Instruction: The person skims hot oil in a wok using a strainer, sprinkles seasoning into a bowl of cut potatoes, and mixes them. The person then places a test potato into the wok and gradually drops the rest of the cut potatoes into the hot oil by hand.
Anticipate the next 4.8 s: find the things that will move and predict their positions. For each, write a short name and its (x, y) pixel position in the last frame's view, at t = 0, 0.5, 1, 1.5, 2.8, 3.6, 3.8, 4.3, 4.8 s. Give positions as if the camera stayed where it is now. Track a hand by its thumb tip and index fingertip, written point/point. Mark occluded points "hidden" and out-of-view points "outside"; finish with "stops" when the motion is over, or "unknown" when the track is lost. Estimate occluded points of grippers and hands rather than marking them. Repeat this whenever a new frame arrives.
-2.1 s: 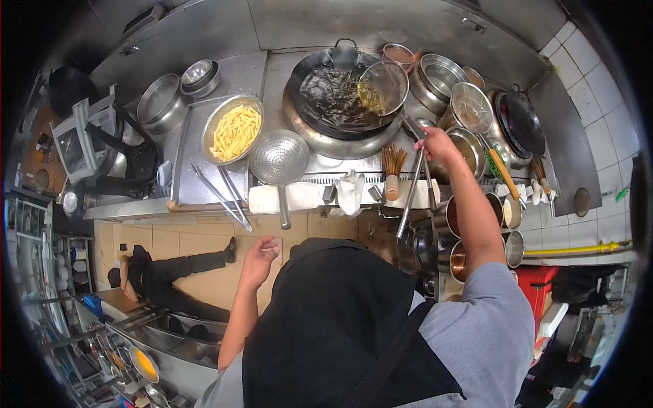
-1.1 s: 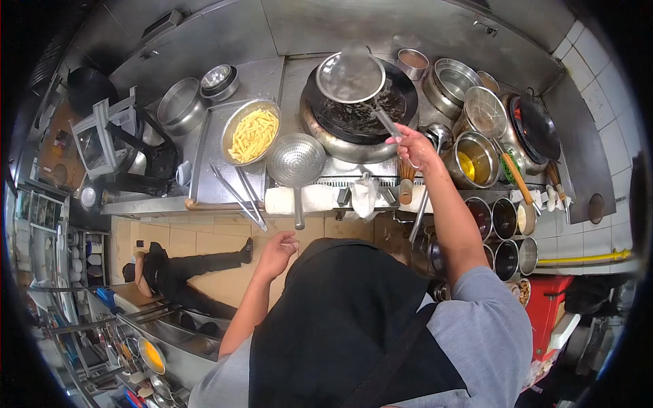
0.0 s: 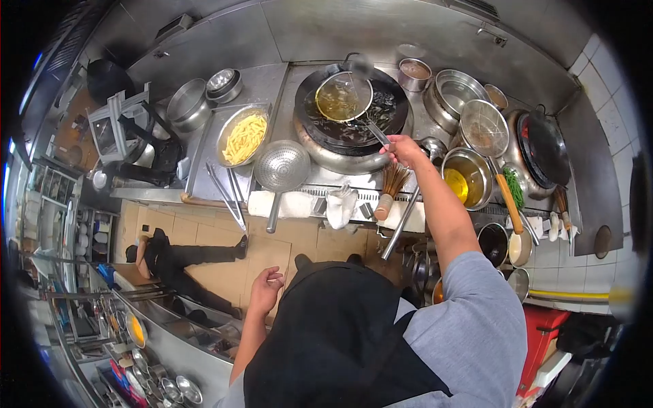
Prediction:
fine mesh strainer with metal handle: (344, 97) (335, 111) (389, 68) (365, 100) (421, 97) (200, 102) (189, 119) (204, 131) (213, 131)
left hand: (281, 280)/(278, 270) (290, 263)/(287, 255) (348, 154)/(346, 147) (349, 155)/(348, 149) (259, 257)/(257, 252) (200, 168)/(205, 168) (192, 175)/(194, 173) (192, 187)/(186, 187) (248, 156)/(249, 154)
right hand: (387, 146)/(381, 142) (400, 167)/(392, 160) (436, 128)/(433, 115) (414, 157)/(408, 151) (435, 148)/(436, 147) (196, 160)/(197, 159) (205, 185)/(204, 180) (319, 214)/(321, 204) (264, 218)/(280, 216)

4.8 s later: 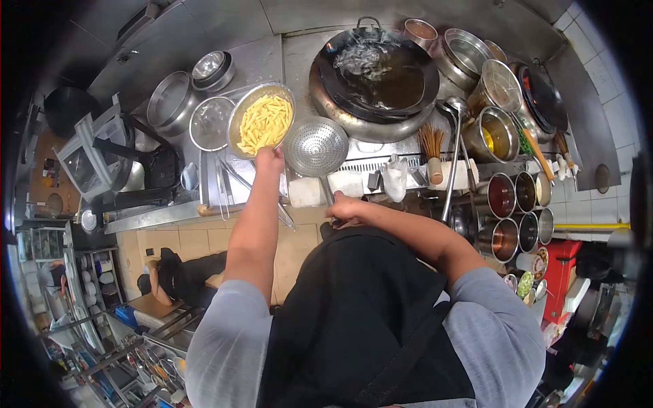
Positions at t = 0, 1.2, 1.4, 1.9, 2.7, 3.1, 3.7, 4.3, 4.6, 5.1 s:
metal bowl of cut potatoes: (262, 121) (289, 137) (312, 145) stops
left hand: (270, 143)/(269, 140) (268, 171)/(267, 167) (294, 173)/(292, 170) (295, 174)/(295, 175) (368, 237)/(363, 235) (393, 231)/(386, 230) (401, 221)/(391, 226) (348, 227)/(345, 228) (332, 190)/(329, 187) (344, 169)/(342, 162)
right hand: (323, 209)/(334, 201) (330, 204)/(339, 179) (367, 182)/(364, 194) (513, 338)/(476, 332) (410, 227)/(401, 231) (402, 205)/(399, 198) (396, 209)/(396, 216) (438, 241)/(438, 245) (479, 323)/(460, 316) (440, 360)/(436, 354)

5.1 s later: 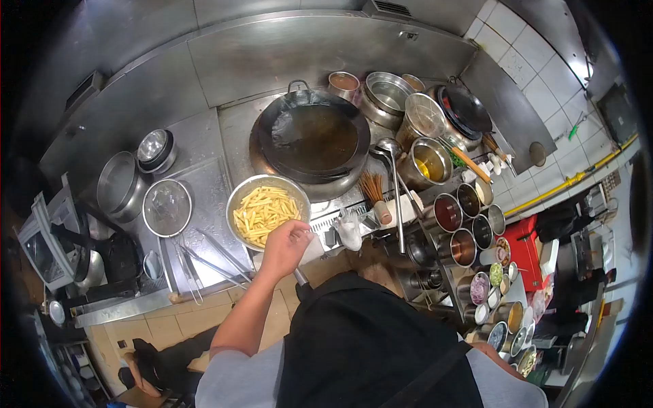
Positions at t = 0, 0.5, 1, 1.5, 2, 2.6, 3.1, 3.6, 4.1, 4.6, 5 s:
left hand: (310, 236)/(307, 230) (356, 265)/(353, 261) (353, 260)/(351, 259) (323, 271)/(319, 269) (270, 289)/(267, 287) (306, 271)/(301, 269) (306, 282)/(301, 280) stops
right hand: (449, 361)/(443, 358) (435, 340)/(431, 335) (389, 235)/(385, 229) (303, 214)/(303, 212) (265, 203)/(270, 203) (334, 125)/(335, 122) (330, 130)/(330, 128) (327, 130)/(329, 131) (329, 135)/(330, 133) (329, 133)/(330, 133) (322, 126)/(324, 124)

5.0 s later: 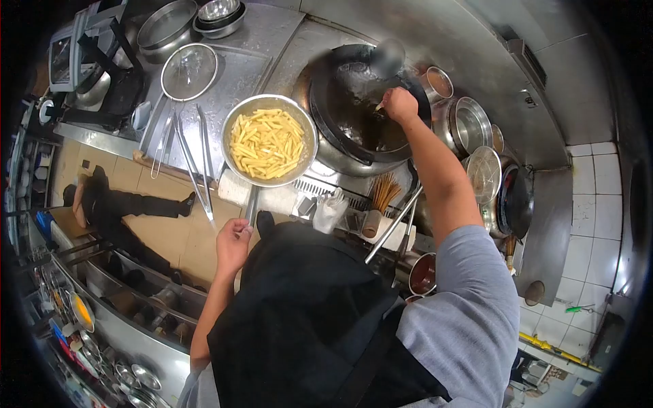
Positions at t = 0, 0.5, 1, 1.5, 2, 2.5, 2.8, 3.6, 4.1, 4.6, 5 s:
long-handled steel ladle: (404, 211) (404, 211) (404, 211) (404, 211) (404, 211) (404, 211) (404, 211) (403, 212) (436, 204) (437, 189) (419, 214)
off-white wiping cloth: hidden hidden hidden (321, 236) (316, 236) (324, 234) (333, 243) (320, 247) hidden hidden hidden
left hand: (248, 229)/(246, 224) (254, 217)/(254, 211) (323, 200)/(325, 190) (368, 162)/(360, 160) (373, 164)/(362, 166) (375, 186)/(376, 174) (324, 252)/(319, 248) (309, 253)/(305, 247) (323, 220)/(320, 214) (307, 211)/(305, 204) (302, 210)/(300, 202)
right hand: (386, 102)/(389, 101) (446, 168)/(447, 168) (346, 240)/(342, 242) (326, 238)/(329, 239) (321, 242)/(323, 239) (330, 244)/(333, 235) (330, 248)/(329, 248) (367, 251)/(377, 248) (388, 249)/(391, 245) (411, 237)/(429, 222) (428, 292)/(436, 268)

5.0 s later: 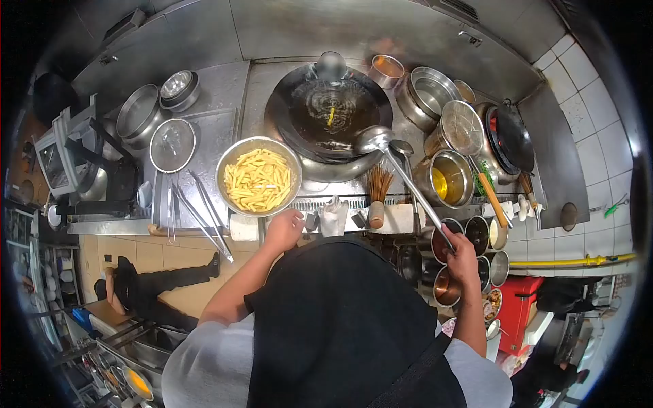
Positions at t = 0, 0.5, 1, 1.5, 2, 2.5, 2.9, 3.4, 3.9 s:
long-handled steel ladle: (410, 186) (378, 166) (365, 145) (384, 117) (411, 171) (411, 185) stops
left hand: (303, 222)/(299, 217) (300, 230)/(297, 225) (296, 235)/(293, 230) (300, 235)/(296, 229) (344, 175)/(339, 164) (348, 158)/(340, 163) (349, 158)/(342, 163) (324, 260)/(320, 255) (239, 349)/(234, 344)
right hand: (449, 252)/(445, 226) (419, 229)/(413, 204) (398, 202)/(396, 178) (389, 179)/(395, 156) (406, 220)/(414, 203) (404, 237)/(405, 225) (402, 247)/(401, 237) (376, 241)/(372, 233) (255, 303)/(245, 299)

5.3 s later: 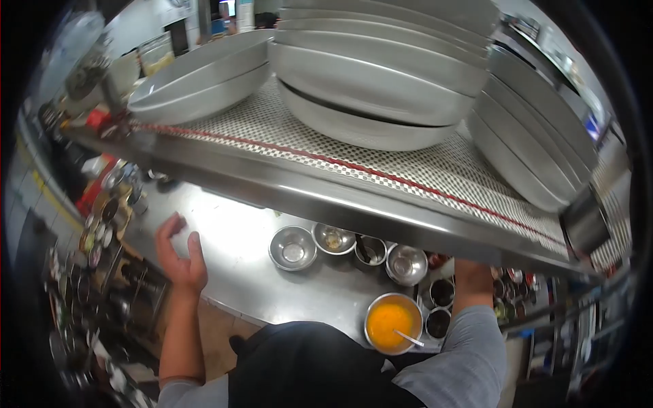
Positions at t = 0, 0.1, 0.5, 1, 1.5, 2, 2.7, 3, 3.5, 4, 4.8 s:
left hand: (191, 236)/(177, 217) (194, 266)/(187, 257) (194, 364)/(190, 362) (197, 365)/(197, 367) (255, 337)/(252, 338) (221, 288)/(224, 287) (224, 355)/(234, 357) (188, 380)/(195, 382) (187, 399)/(191, 400) outside outside
right hand: (386, 184)/(383, 173) (372, 175)/(368, 164) (331, 164)/(325, 154) (302, 167)/(294, 158) (279, 123)/(273, 112) (340, 236)/(346, 223) unknown

